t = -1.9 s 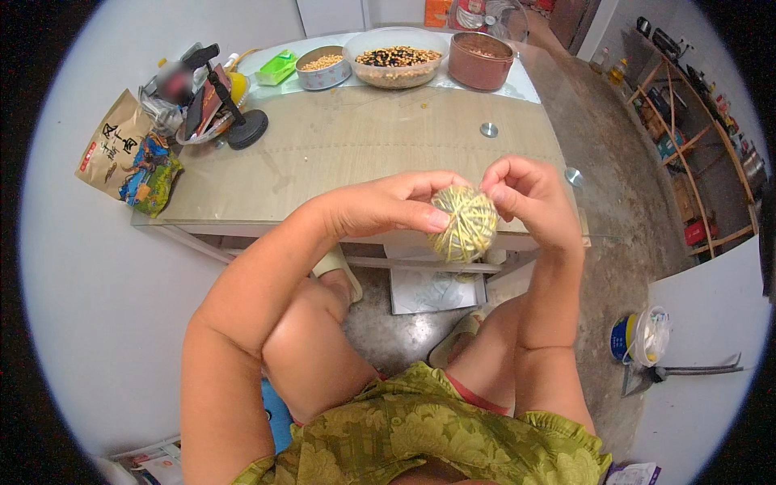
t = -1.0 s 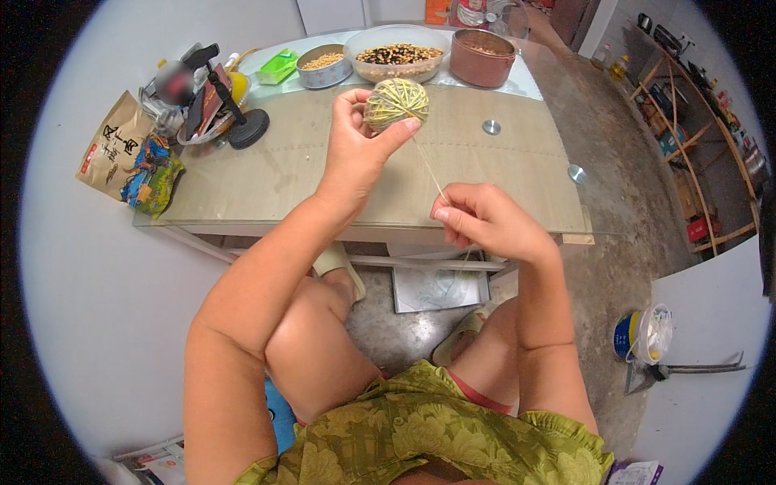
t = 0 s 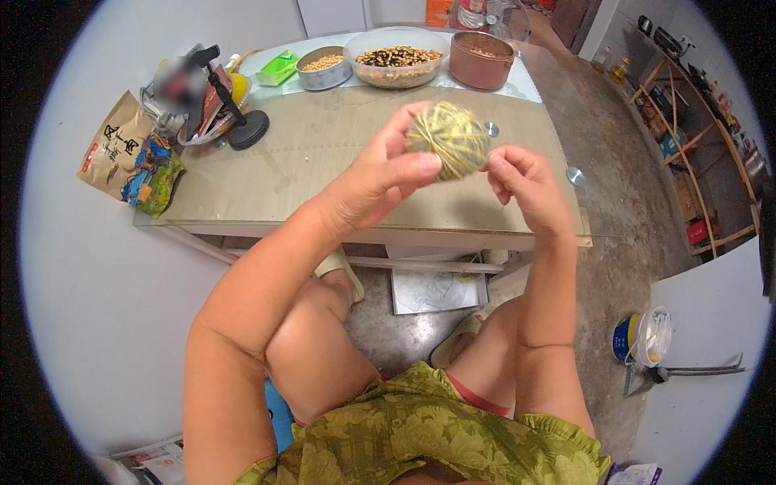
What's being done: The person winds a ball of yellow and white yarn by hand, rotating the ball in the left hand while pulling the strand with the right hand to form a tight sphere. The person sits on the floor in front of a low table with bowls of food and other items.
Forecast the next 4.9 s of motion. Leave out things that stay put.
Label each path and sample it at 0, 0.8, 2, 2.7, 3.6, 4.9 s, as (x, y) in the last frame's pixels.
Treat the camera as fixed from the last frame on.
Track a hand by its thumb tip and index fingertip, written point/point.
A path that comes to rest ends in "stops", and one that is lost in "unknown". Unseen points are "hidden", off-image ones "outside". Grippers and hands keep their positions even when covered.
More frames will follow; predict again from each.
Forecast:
yellow and grey-white yarn ball: (447, 141) (395, 125) (394, 101) (472, 196) (429, 158) (419, 144)
left hand: (442, 165)/(450, 117) (407, 145)/(383, 103) (410, 125)/(369, 80) (444, 198)/(472, 156) (438, 178)/(426, 138) (428, 168)/(408, 127)
right hand: (495, 157)/(485, 170) (479, 232)/(483, 236) (444, 223)/(445, 237) (508, 165)/(494, 181) (459, 228)/(454, 234) (476, 231)/(466, 242)

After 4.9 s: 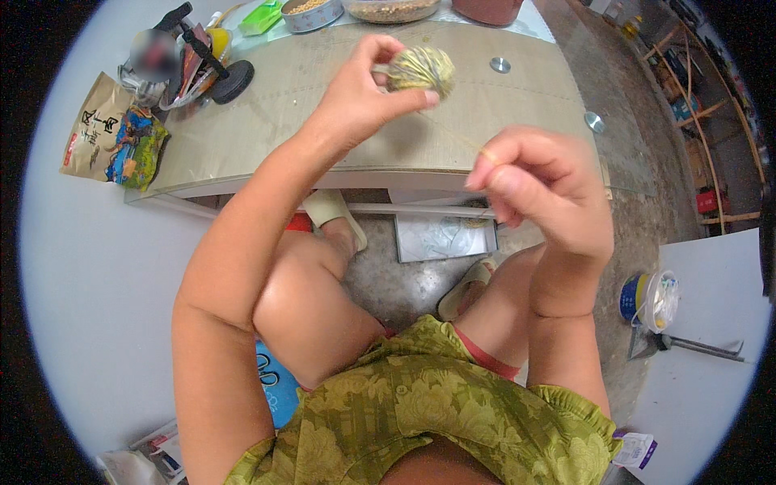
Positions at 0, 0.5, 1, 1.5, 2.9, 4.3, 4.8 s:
yellow and grey-white yarn ball: (421, 74) (487, 135) (397, 21) (390, 24) (384, 32) (445, 64) (491, 192)
left hand: (433, 100)/(407, 56) (472, 149)/(493, 88) (401, 28)/(386, 10) (414, 45)/outside (408, 47)/(357, 23) (464, 87)/(427, 40) (486, 214)/(504, 174)
right hand: (496, 171)/(482, 184) (540, 75)/(523, 87) (474, 101)/(464, 117) (450, 156)/(451, 163) (457, 153)/(456, 163) (476, 185)/(472, 197) (586, 163)/(570, 172)

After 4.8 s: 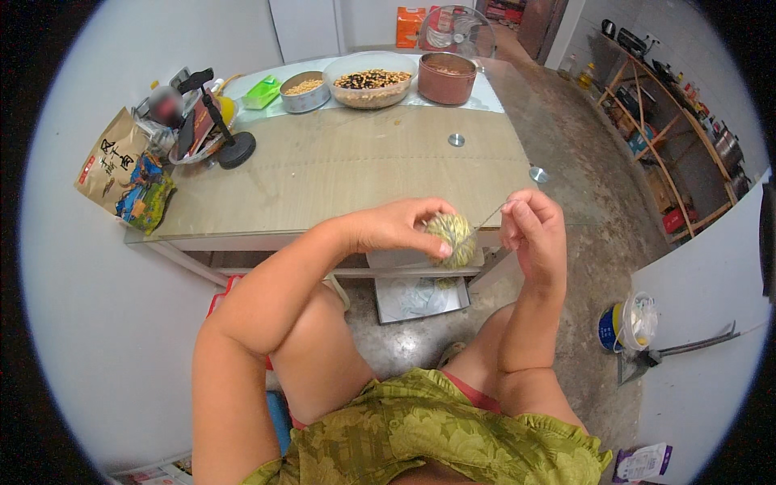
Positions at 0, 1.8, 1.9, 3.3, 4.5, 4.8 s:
yellow and grey-white yarn ball: (450, 239) (453, 239) (457, 225) (442, 209) (434, 254) (452, 260)
left hand: (446, 254)/(460, 225) (439, 278)/(472, 216) (444, 255)/(462, 190) (429, 214)/(440, 182) (430, 272)/(441, 232) (435, 285)/(468, 228)
right hand: (515, 202)/(505, 212) (486, 190)/(482, 197) (480, 191)/(476, 198) (465, 202)/(457, 213) (507, 207)/(498, 212) (496, 185)/(489, 193)

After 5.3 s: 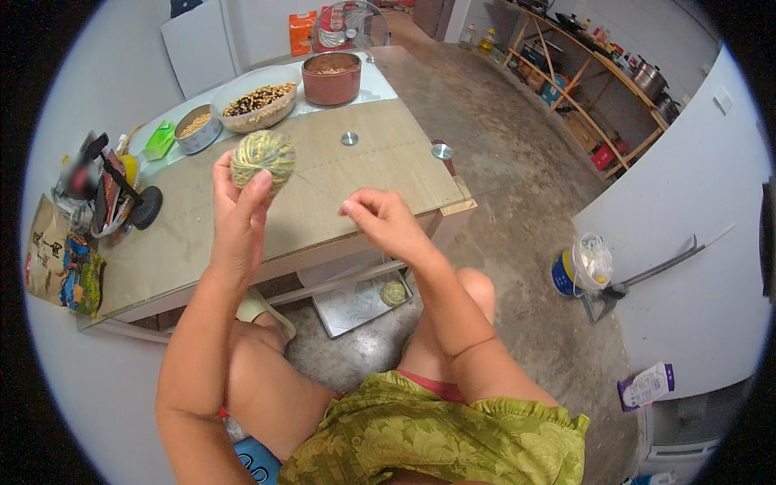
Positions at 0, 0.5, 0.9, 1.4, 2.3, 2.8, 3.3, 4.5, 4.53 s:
yellow and grey-white yarn ball: (263, 162) (267, 178) (342, 277) (341, 251) (301, 210) (346, 299) (252, 157) (339, 240) (333, 230)
left hand: (261, 174)/(249, 146) (286, 195)/(259, 156) (341, 302)/(359, 256) (323, 285)/(344, 210) (311, 236)/(300, 189) (327, 329)/(362, 263) (244, 169)/(239, 141) (329, 276)/(333, 202) (328, 266)/(325, 193)
right hand: (346, 207)/(347, 217) (348, 286)/(345, 284) (414, 177)/(404, 184) (389, 172)/(382, 178) (395, 230)/(387, 236) (419, 159)/(408, 168) (361, 191)/(357, 201) (363, 194)/(360, 206) (360, 196)/(357, 208)

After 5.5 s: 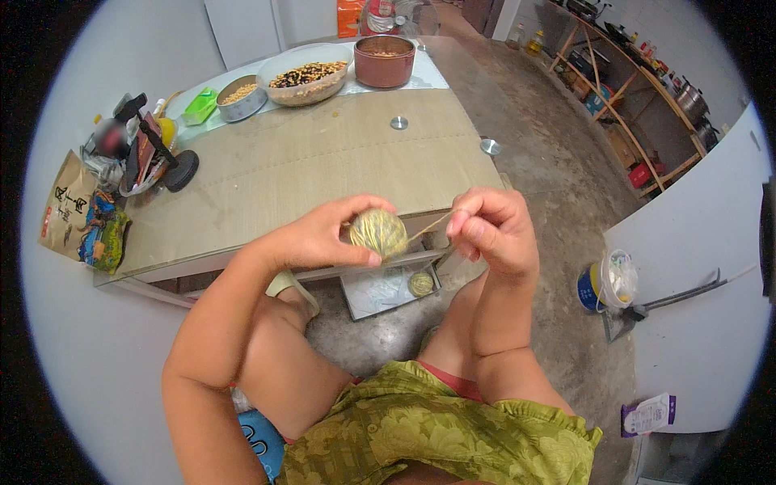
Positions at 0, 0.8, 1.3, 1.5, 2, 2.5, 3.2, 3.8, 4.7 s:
yellow and grey-white yarn ball: (377, 235) (317, 144) (326, 169) (365, 226) (389, 239) (308, 145) (375, 267) (327, 164) (335, 300)
left hand: (376, 266)/(395, 214) (321, 155)/(300, 125) (343, 190)/(322, 144) (368, 253)/(375, 206) (379, 280)/(394, 204) (332, 162)/(295, 123) (373, 277)/(394, 246) (332, 182)/(315, 141) (328, 327)/(349, 268)
right hand: (467, 224)/(454, 230) (385, 203)/(389, 212) (413, 255)/(412, 261) (474, 212)/(461, 219) (421, 169)/(416, 181) (370, 216)/(374, 226) (395, 222)/(396, 229) (376, 214)/(364, 234) (448, 231)/(431, 247)

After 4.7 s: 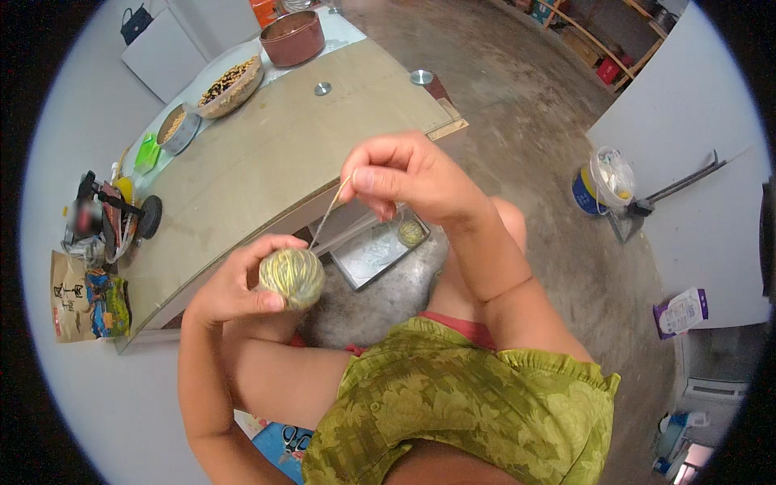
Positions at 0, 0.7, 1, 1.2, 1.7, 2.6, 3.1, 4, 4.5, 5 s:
yellow and grey-white yarn ball: (291, 279) (173, 137) (225, 133) (294, 182) (293, 232) (271, 157) (344, 248) (232, 147) (332, 235) (268, 160)
left hand: (287, 307)/(300, 244) (169, 154)/(155, 130) (243, 144)/(201, 114) (303, 209)/(285, 153) (245, 288)/(306, 166) (288, 174)/(258, 133) (313, 294)/(355, 198) (254, 156)/(216, 130) (322, 264)/(350, 196) (267, 196)/(254, 132)
right hand: (352, 177)/(348, 198) (302, 174)/(309, 192) (317, 232)/(324, 234) (356, 202)/(352, 213) (377, 84)/(370, 107) (339, 220)/(351, 216) (355, 106)/(356, 126) (322, 242)/(331, 242) (377, 98)/(371, 116) (335, 137)/(340, 152)

